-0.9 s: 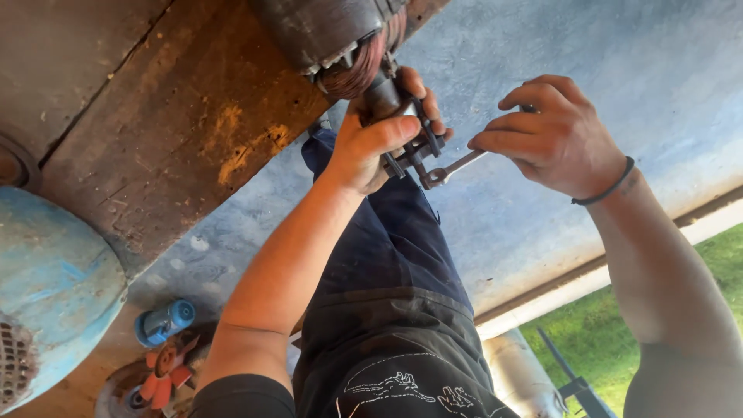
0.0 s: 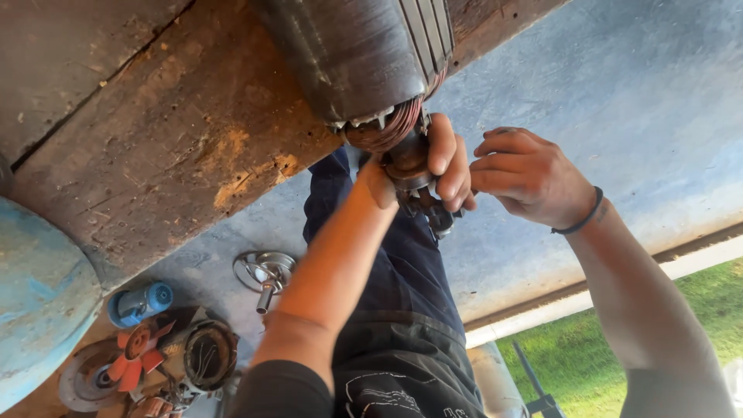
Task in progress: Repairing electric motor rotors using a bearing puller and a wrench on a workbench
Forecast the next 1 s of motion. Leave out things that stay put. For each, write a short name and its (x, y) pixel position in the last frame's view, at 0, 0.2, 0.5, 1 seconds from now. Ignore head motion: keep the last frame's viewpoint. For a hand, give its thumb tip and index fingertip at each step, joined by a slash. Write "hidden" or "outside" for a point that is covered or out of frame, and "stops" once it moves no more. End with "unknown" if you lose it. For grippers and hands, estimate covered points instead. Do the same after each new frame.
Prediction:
left hand: (382, 210)/(442, 172) (372, 201)/(446, 170) (414, 209)/(444, 131) (377, 206)/(456, 170)
right hand: (468, 178)/(474, 189) (464, 189)/(473, 193) (458, 208)/(461, 189) (461, 216)/(479, 200)

